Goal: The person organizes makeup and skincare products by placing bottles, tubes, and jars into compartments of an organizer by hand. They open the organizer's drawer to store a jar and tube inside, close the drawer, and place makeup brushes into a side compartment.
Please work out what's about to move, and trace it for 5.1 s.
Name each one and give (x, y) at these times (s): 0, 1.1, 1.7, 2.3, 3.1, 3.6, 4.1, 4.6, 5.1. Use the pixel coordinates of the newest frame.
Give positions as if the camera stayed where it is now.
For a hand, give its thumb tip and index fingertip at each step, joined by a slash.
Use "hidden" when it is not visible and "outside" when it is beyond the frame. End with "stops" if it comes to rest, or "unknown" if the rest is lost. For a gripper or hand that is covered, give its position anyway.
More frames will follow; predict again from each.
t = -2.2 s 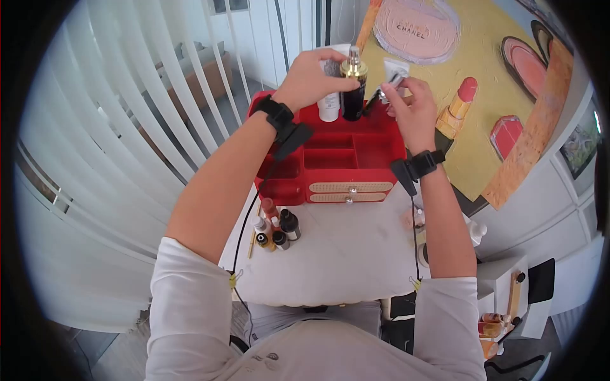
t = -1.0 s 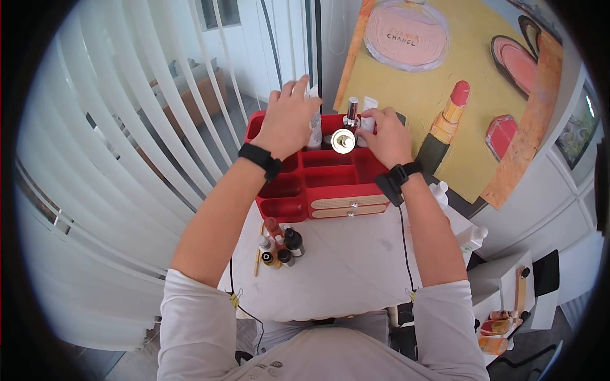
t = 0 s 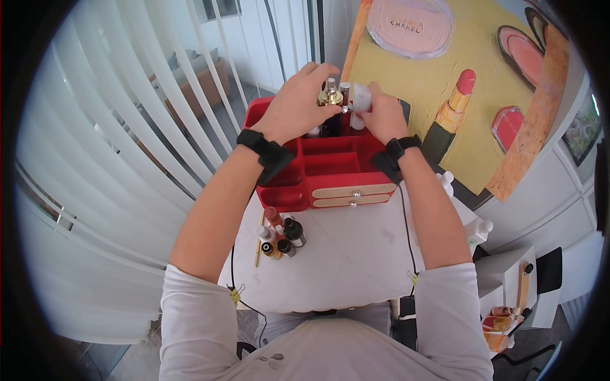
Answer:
black spray bottle: (295, 232) (292, 228) (382, 98) (366, 93) stops
small white pump bottle: (266, 234) (266, 234) (266, 234) (266, 234) (291, 165) (313, 110) (311, 116) (313, 135) (313, 135)
small amber bottle with glossy black cap: (271, 250) (271, 250) (271, 250) (271, 250) (309, 190) (332, 125) (332, 127) (331, 140) (331, 140)
small pale bottle with black cap: (286, 248) (286, 248) (286, 248) (286, 248) (358, 180) (355, 132) (349, 134) stops
left hand: (335, 107)/(334, 75) (271, 260)/(267, 238) (273, 267)/(244, 220) (272, 263)/(256, 222) (326, 208)/(306, 177) (346, 137)/(326, 114) (342, 137)/(322, 118) (292, 184)/(292, 146) (277, 237)/(283, 217)
right hand: (361, 114)/(369, 99) (296, 244)/(294, 219) (384, 99)/(397, 85) (373, 162)/(369, 140) (351, 191)/(357, 166) (351, 141)/(357, 125) (347, 143)/(352, 125) (356, 158)/(360, 141) (287, 239)/(289, 220)

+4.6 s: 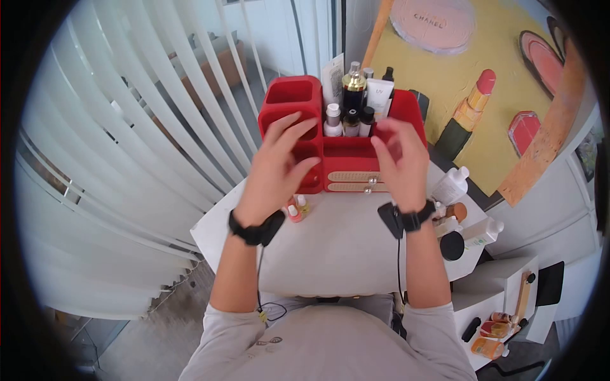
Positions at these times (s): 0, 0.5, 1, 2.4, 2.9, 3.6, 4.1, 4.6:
coral bottle: hidden hidden (321, 203) (331, 139) stops
pink dropper bottle: (294, 213) (291, 211) (338, 215) (348, 148) stops
yellow dropper bottle: (303, 204) (306, 212) (350, 222) (365, 148) stops
clear bottle of beige liquid: (448, 225) (448, 225) (448, 225) (448, 225) (440, 228) (415, 105) (401, 102) (401, 101)
left hand: (310, 163)/(313, 124) (289, 218)/(296, 198) (332, 221)/(336, 201) (326, 164)/(301, 128) (316, 188)/(318, 190) stops
right hand: (376, 142)/(382, 126) (299, 221)/(302, 202) (341, 228)/(343, 215) (406, 195)/(417, 167) (446, 219)/(454, 210) (427, 110)/(433, 103) (405, 95)/(403, 83) (428, 213)/(436, 207)

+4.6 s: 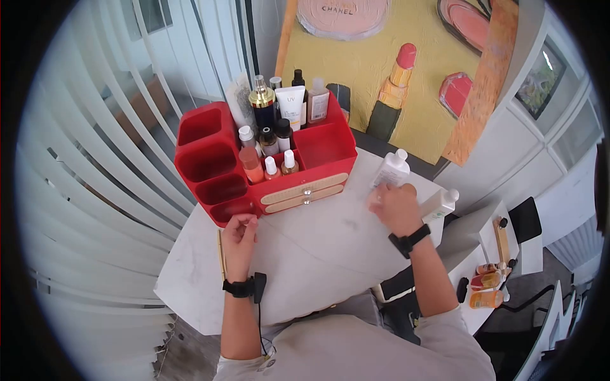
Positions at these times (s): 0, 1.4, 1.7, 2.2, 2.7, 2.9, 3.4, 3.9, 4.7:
pink perfume bottle: (378, 199) (330, 111) stops
clear dropper bottle: (398, 207) (398, 207) (361, 222) (301, 242) (281, 241) (277, 239) (271, 238) stops
wide jar with black lid: (408, 230) (408, 230) (408, 230) (408, 230) (401, 231) (359, 235) (310, 241) stops
small blue jar with silver lid: hidden hidden hidden (412, 210) (412, 210) (412, 210) (413, 210) (360, 201) hidden
left hand: (254, 219)/(256, 219) (255, 221)/(258, 221) (260, 223)/(262, 222) (300, 258)/(301, 238) (291, 254)/(291, 236) (288, 250)/(287, 230) (281, 244)/(280, 227) stops
right hand: (376, 205)/(382, 197) (392, 177)/(396, 173) (399, 208)/(401, 204) (305, 251)/(305, 239) (388, 251)/(404, 226) (353, 261)/(356, 231) (393, 235)/(410, 208) (363, 212)/(363, 192) (322, 120)/(316, 119)

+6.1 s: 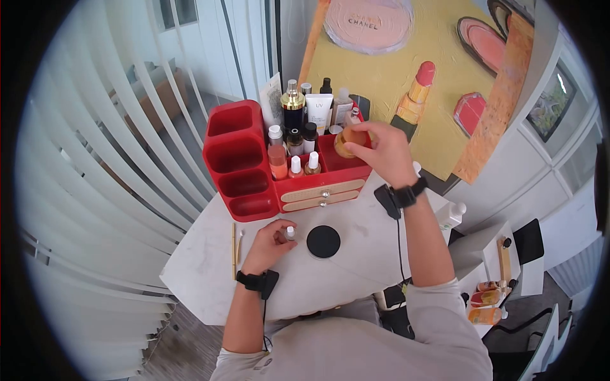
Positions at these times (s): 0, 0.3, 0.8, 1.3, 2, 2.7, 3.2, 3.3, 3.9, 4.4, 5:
clear dropper bottle: (287, 234) (288, 234) (294, 236) (376, 154) (367, 155) stops
wide jar with black lid: (323, 241) (323, 241) (323, 241) (323, 241) (323, 241) (317, 246) (317, 246) (317, 246) (317, 247) (313, 253) (302, 260)
small dark red jar with silver lid: (396, 208) (396, 208) (396, 208) (396, 208) (395, 208) (332, 149) (328, 146) (328, 146) (328, 146) (328, 146) hidden
large white rectangular bottle: (407, 181) (407, 181) (407, 181) (407, 181) (407, 181) (407, 181) (407, 181) (407, 181) (386, 176) (346, 141) (346, 140)
left hand: (295, 245)/(294, 229) (291, 246)/(293, 226) (299, 245)/(296, 219) (298, 239)/(286, 206) (320, 262)/(319, 219) (313, 267)/(314, 220) (313, 267)/(314, 224) (313, 268)/(315, 224) (309, 268)/(314, 225) (309, 272)/(316, 229) (302, 283)/(309, 237)
right hand: (354, 145)/(361, 128) (356, 146)/(354, 134) (315, 243)/(315, 223) (375, 159)/(381, 151) (392, 218)/(399, 205) (336, 155)/(337, 142) (353, 142)/(355, 124) (399, 144)/(409, 125) (385, 192)/(405, 149) (348, 156)/(356, 120) (326, 210)/(325, 203)

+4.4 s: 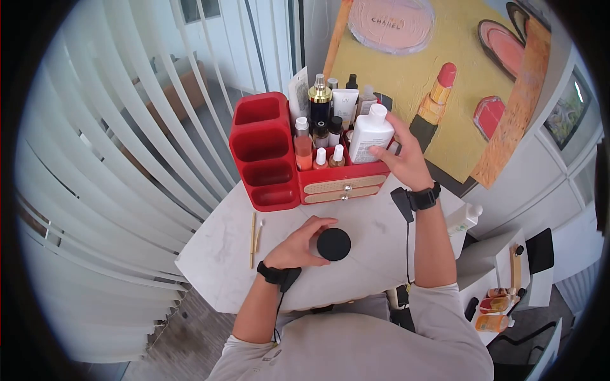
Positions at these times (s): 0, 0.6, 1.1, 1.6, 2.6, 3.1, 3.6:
wide jar with black lid: (333, 245) (323, 250) (340, 215) (336, 201) stops
white bottle with green label: (463, 219) (463, 219) (463, 219) (463, 219) (463, 219) (420, 211) (347, 216)
red drawer with woven front: (342, 194) (342, 196) (354, 235) stops
left hand: (326, 265)/(337, 222) (319, 274)/(330, 228) (340, 235)/(334, 204) (349, 243)/(344, 237) (341, 240)/(332, 226) (322, 240)/(316, 213) (320, 247)/(305, 223)
right hand: (371, 151)/(381, 116) (347, 204)/(346, 196) (356, 251)/(356, 242) (357, 250)/(355, 241) (449, 232)/(468, 230) (408, 218)/(422, 187) (362, 221)/(346, 208)

